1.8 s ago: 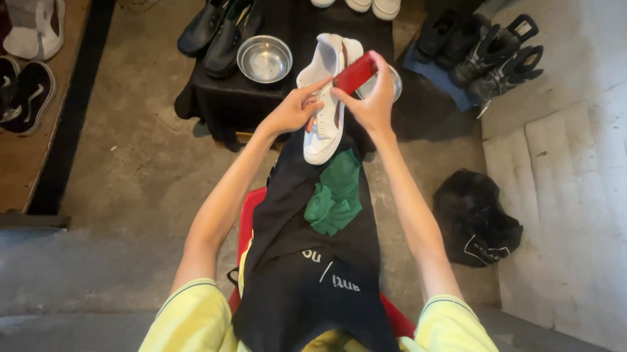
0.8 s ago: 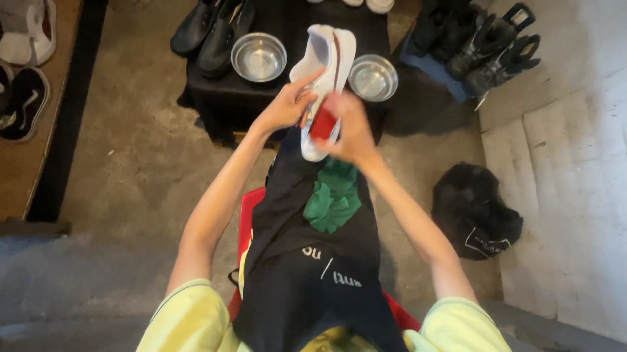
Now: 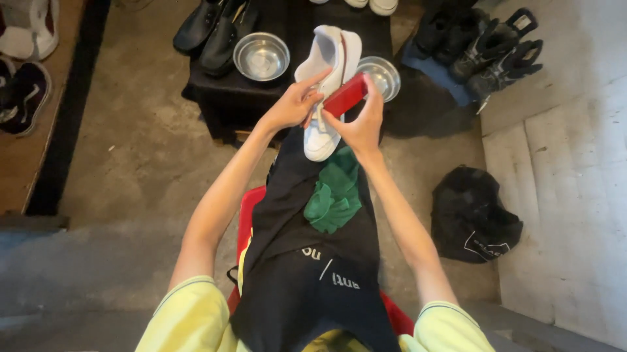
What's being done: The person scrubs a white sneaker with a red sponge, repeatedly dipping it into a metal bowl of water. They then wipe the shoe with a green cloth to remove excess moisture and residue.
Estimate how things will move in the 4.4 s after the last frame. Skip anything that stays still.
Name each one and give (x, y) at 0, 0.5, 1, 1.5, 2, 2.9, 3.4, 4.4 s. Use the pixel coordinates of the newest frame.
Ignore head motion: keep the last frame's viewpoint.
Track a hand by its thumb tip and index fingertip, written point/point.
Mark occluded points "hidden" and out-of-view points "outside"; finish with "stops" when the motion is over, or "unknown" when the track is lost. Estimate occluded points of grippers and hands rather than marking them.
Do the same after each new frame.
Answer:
white sneaker: (326, 90) (326, 90) (327, 90) (325, 89) (324, 90) (307, 111) (309, 121) (306, 120)
red sponge brush: (346, 96) (338, 126) (328, 144) (327, 138) (349, 117) (357, 126) (351, 117) (347, 126)
left hand: (320, 95)/(331, 69) (316, 96)/(326, 71) (313, 95)/(324, 71) (317, 89)/(328, 63) (318, 87)/(329, 57) (300, 92)/(296, 51) (325, 101)/(321, 66) (341, 100)/(321, 110)
right hand: (321, 111)/(365, 76) (321, 149)/(344, 105) (315, 165)/(332, 126) (317, 158)/(332, 118) (331, 133)/(371, 92) (342, 140)/(381, 108) (336, 135)/(357, 97) (333, 144)/(359, 100)

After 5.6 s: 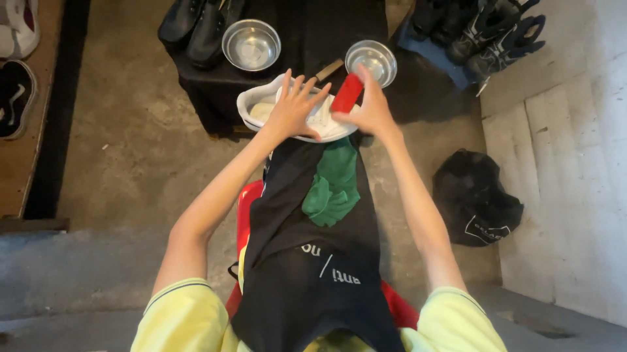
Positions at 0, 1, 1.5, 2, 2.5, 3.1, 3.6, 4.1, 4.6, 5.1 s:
white sneaker: (298, 110) (303, 112) (309, 114) stops
red sponge brush: (347, 95) (369, 102) (345, 118) (351, 97) (347, 112) (378, 55) (376, 58) (380, 57) (380, 62) (372, 79)
left hand: (318, 140)/(330, 84) (328, 121)/(331, 91) (332, 125)/(331, 85) (333, 126)/(333, 92) (332, 123)/(331, 88) (335, 139)/(329, 87) (338, 135)/(334, 90) (338, 135)/(337, 86) stops
right hand: (332, 116)/(358, 65) (348, 122)/(386, 80) (346, 148)/(340, 84) (342, 127)/(354, 66) (347, 142)/(344, 79) (362, 65)/(396, 33) (359, 65)/(394, 40) (362, 66)/(395, 37) (365, 73)/(395, 42) (359, 97)/(379, 54)

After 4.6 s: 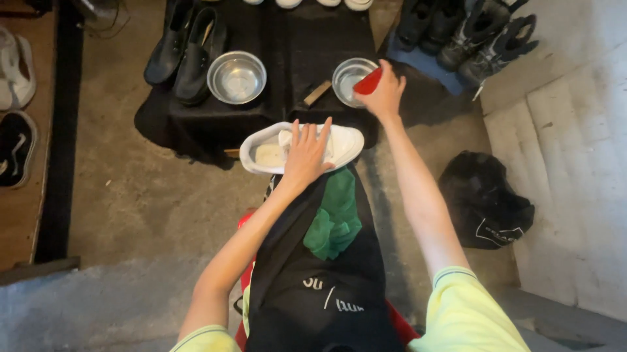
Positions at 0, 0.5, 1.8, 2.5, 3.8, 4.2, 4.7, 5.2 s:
red sponge brush: (368, 82) (359, 107) (338, 121) (337, 149) (342, 150) (342, 129) (351, 123) (343, 149)
right hand: (353, 94)/(381, 61) (347, 127)/(364, 81) (337, 150)/(334, 91) (344, 179)/(327, 114) (346, 181)/(333, 123) (343, 160)/(336, 101) (337, 151)/(356, 95) (335, 180)/(347, 124)

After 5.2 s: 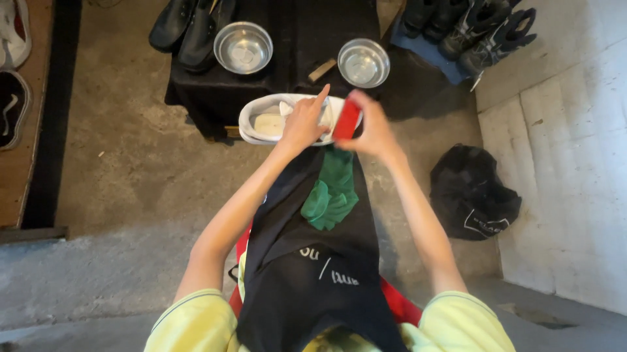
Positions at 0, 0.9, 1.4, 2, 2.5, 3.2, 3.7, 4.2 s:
red sponge brush: (347, 119) (334, 138) (359, 106) (336, 137) (363, 100) (367, 99) (342, 122) (339, 125)
left hand: (327, 132)/(328, 86) (326, 126)/(315, 90) (325, 125)/(317, 93) (326, 125)/(318, 92) (324, 123)/(315, 90) (325, 122)/(317, 92) stops
right hand: (338, 150)/(352, 95) (322, 164)/(335, 119) (340, 126)/(373, 86) (325, 161)/(334, 117) (342, 118)/(377, 83) (346, 114)/(381, 79) (326, 142)/(349, 101) (328, 149)/(340, 100)

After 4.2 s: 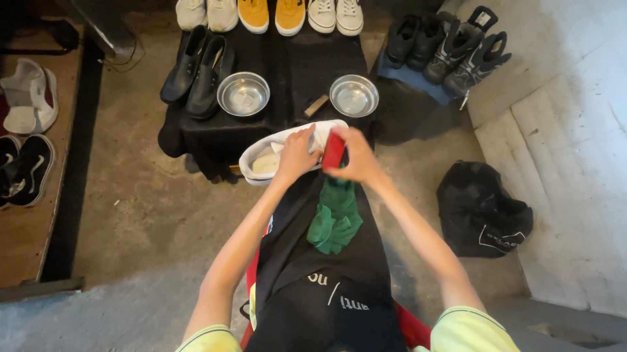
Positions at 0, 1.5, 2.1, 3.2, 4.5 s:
red sponge brush: (333, 152) (355, 131) (329, 166) (334, 135) (352, 121)
right hand: (325, 175)/(332, 129) (339, 148)/(365, 112) (322, 190)/(326, 146) (327, 159)/(325, 119) (335, 139)/(365, 102)

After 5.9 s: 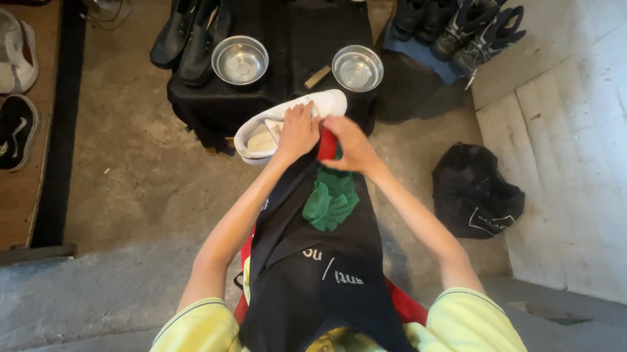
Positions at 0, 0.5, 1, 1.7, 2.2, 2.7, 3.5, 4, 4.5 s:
red sponge brush: (327, 142) (334, 129) (354, 96) (337, 119) (348, 104) (346, 105) (343, 110) (331, 130) (340, 89)
right hand: (316, 165)/(322, 122) (321, 151)/(334, 108) (332, 114)/(368, 76) (326, 144)/(340, 97) (330, 123)/(355, 82) (328, 125)/(353, 85) (328, 130)/(349, 88) (323, 158)/(326, 107) (324, 102)/(341, 74)

